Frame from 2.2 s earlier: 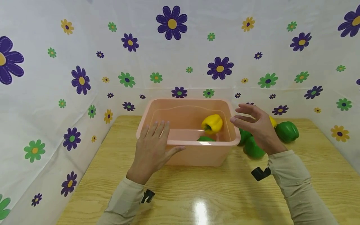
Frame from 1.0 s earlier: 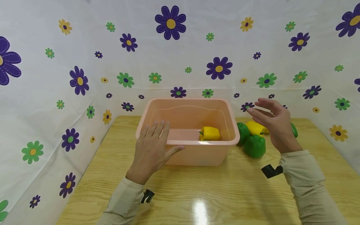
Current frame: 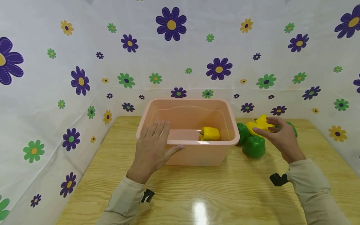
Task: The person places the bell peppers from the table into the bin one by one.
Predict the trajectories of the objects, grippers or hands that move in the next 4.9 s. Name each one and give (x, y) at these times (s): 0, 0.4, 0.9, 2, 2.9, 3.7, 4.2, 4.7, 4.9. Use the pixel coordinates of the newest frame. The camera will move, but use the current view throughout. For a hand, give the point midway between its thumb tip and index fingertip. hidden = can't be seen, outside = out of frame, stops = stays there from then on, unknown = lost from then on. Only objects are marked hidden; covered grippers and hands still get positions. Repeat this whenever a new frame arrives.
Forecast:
green bell pepper: (254, 147) (254, 147) (254, 147) (255, 146) hidden (255, 146) (257, 143) (258, 138) (258, 136)
right hand: (250, 122) (249, 130) (247, 135) (243, 140) unknown

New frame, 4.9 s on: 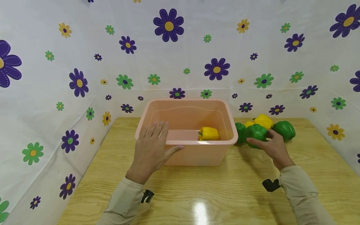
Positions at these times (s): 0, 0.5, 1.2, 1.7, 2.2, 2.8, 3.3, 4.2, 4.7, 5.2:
green bell pepper: (256, 135) (255, 128) (252, 120) (250, 115) (248, 112) (244, 111) (240, 111) (233, 113) stops
right hand: (244, 132) (244, 125) (242, 117) (240, 113) (238, 111) (234, 110) (230, 111) (223, 113) stops

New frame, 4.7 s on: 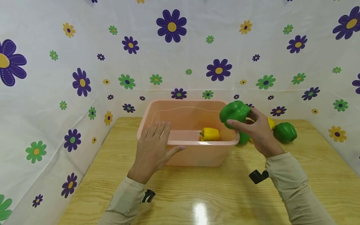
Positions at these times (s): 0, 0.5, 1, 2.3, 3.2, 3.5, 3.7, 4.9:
green bell pepper: (235, 114) (234, 114) (230, 116) (188, 139) stops
right hand: (225, 114) (225, 114) (224, 113) (241, 107) (279, 105) (281, 111) (282, 116) (277, 130)

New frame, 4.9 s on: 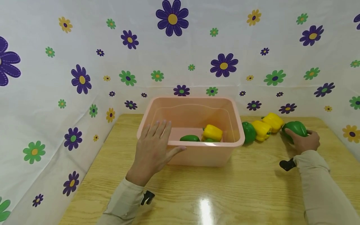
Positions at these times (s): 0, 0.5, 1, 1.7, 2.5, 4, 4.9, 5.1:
green bell pepper: (295, 132) (297, 132) (302, 127) (304, 112) (295, 99) (278, 86) (239, 99) (233, 101)
right hand: (286, 129) (288, 130) (292, 123) (291, 109) (284, 95) (263, 84) (231, 98) (226, 100)

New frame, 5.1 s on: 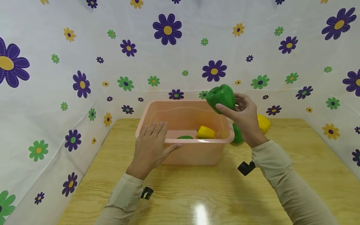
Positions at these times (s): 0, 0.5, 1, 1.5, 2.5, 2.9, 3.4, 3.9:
green bell pepper: (221, 99) (218, 102) (214, 104) (201, 114) (174, 134) stops

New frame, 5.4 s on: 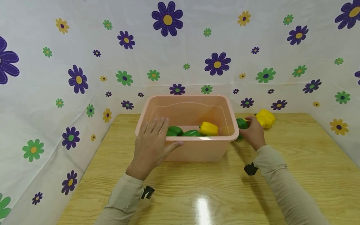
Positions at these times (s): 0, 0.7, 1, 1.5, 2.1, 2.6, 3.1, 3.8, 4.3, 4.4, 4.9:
green bell pepper: (241, 126) (242, 126) (242, 126) (242, 127) (243, 127) (244, 127) (244, 121) (248, 112) (253, 105) (252, 104) (248, 101)
right hand: (231, 122) (231, 126) (232, 127) (232, 128) (231, 130) (232, 129) (233, 123) (237, 112) (240, 106) (239, 106) (236, 102)

